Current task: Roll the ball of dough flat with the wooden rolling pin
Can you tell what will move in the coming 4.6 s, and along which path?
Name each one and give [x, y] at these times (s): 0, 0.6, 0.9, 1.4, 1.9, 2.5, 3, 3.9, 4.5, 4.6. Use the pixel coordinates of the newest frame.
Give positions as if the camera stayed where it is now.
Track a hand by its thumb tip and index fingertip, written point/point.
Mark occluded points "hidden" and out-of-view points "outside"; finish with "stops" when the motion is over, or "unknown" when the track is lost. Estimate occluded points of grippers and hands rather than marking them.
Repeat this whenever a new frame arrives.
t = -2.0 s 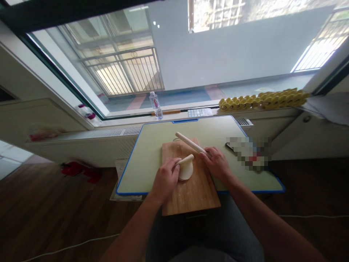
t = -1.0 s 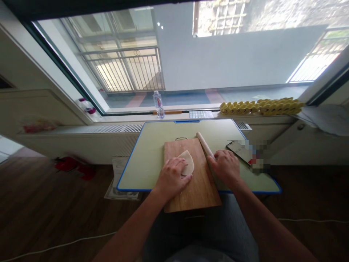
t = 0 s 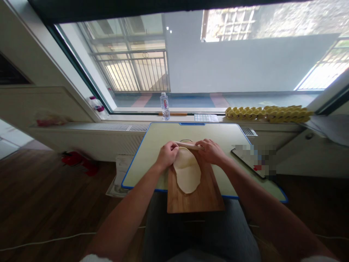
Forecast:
pale piece of dough: [187, 170] [186, 172] [186, 172] [186, 172] [186, 173] [184, 173] [187, 173] [185, 178] [187, 175] [187, 170]
left hand: [178, 147]/[179, 148] [180, 156]/[184, 155] [180, 160]/[181, 161] [179, 159]/[180, 158] [177, 167]/[182, 165] [179, 167]/[183, 164] [183, 166]/[182, 159] [177, 177]/[181, 177] [178, 174]/[182, 172] [177, 172]/[183, 170]
right hand: [200, 149]/[196, 146] [189, 154]/[185, 154] [189, 156]/[186, 155] [190, 155]/[189, 156] [195, 165]/[191, 165] [184, 183]/[185, 163] [189, 166]/[190, 160] [193, 185]/[188, 176] [195, 174]/[192, 171] [197, 172]/[192, 170]

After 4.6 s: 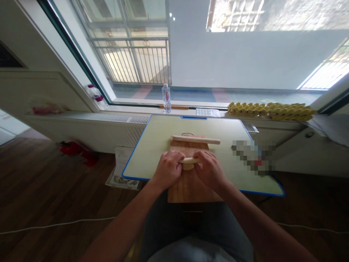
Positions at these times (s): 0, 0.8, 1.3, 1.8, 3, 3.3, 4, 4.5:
wooden rolling pin: [196, 140] [196, 140] [196, 140] [196, 140] [193, 155] [191, 151] [191, 150] [193, 155]
left hand: [179, 165]/[185, 163] [180, 170]/[185, 164] [184, 170]/[188, 162] [189, 167]/[187, 156] [185, 145]/[184, 139] [184, 141]/[183, 135] [184, 139]/[184, 133] [186, 152]/[184, 143]
right hand: [198, 165]/[193, 163] [185, 187]/[188, 164] [195, 170]/[193, 162] [197, 157]/[193, 152] [198, 157]/[196, 151] [198, 143]/[198, 140] [198, 142]/[199, 137] [201, 153]/[202, 142]

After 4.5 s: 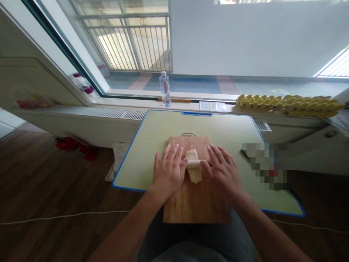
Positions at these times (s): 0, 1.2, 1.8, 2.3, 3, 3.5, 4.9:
wooden rolling pin: [194, 164] [198, 172] [197, 164] [195, 157] [193, 156] [195, 174] [191, 166]
left hand: [186, 160]/[184, 148] [188, 178]/[184, 160] [190, 166]/[187, 153] [189, 147]/[186, 139] [189, 146]/[185, 137] [187, 182]/[184, 164] [184, 166]/[180, 151]
right hand: [204, 161]/[205, 147] [208, 179]/[213, 160] [208, 168]/[210, 155] [203, 150]/[205, 143] [201, 148]/[204, 141] [206, 172]/[205, 157] [200, 165]/[203, 150]

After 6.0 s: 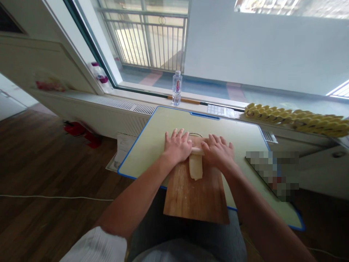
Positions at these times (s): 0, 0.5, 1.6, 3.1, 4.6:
wooden rolling pin: [197, 151] [198, 149] [200, 161] [197, 156] [196, 148]
left hand: [191, 140]/[188, 133] [195, 136]/[189, 129] [194, 163]/[191, 149] [194, 151]/[191, 142] [193, 138]/[190, 132]
right hand: [204, 142]/[210, 135] [203, 138]/[207, 133] [209, 165]/[213, 154] [205, 151]/[207, 145] [201, 138]/[206, 133]

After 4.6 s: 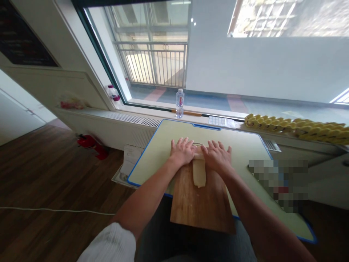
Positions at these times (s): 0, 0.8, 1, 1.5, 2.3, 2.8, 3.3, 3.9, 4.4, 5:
wooden rolling pin: [200, 156] [198, 156] [200, 163] [201, 157] [201, 158] [201, 157] [201, 163] [199, 162] [201, 164] [200, 160]
left hand: [196, 147]/[193, 142] [195, 146]/[192, 141] [196, 162]/[193, 152] [196, 147]/[195, 140] [197, 146]/[196, 141] [197, 145]/[195, 141] [197, 155]/[195, 149] [196, 157]/[194, 149] [196, 158]/[193, 149] [196, 146]/[193, 142]
right hand: [203, 146]/[208, 142] [202, 146]/[206, 142] [206, 163]/[209, 155] [208, 147]/[211, 142] [208, 149]/[209, 143] [207, 148]/[210, 142] [209, 158]/[211, 151] [205, 155]/[208, 148] [206, 156]/[209, 150] [206, 146]/[210, 142]

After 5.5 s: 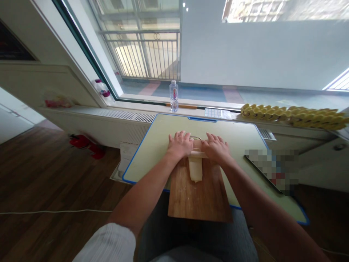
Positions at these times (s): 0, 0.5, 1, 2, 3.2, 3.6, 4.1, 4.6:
wooden rolling pin: [197, 154] [198, 158] [198, 158] [197, 155] [197, 162] [197, 158] stops
left hand: [193, 139]/[191, 134] [194, 148]/[191, 141] [193, 146]/[190, 141] [193, 141]/[190, 138] [193, 158]/[191, 149] [193, 149]/[188, 139] [194, 146]/[190, 138] [192, 146]/[186, 138]
right hand: [203, 140]/[207, 133] [204, 148]/[207, 139] [204, 148]/[208, 140] [203, 144]/[207, 137] [204, 159]/[206, 150] [199, 144]/[202, 138] [201, 140]/[208, 135] [205, 149]/[210, 140]

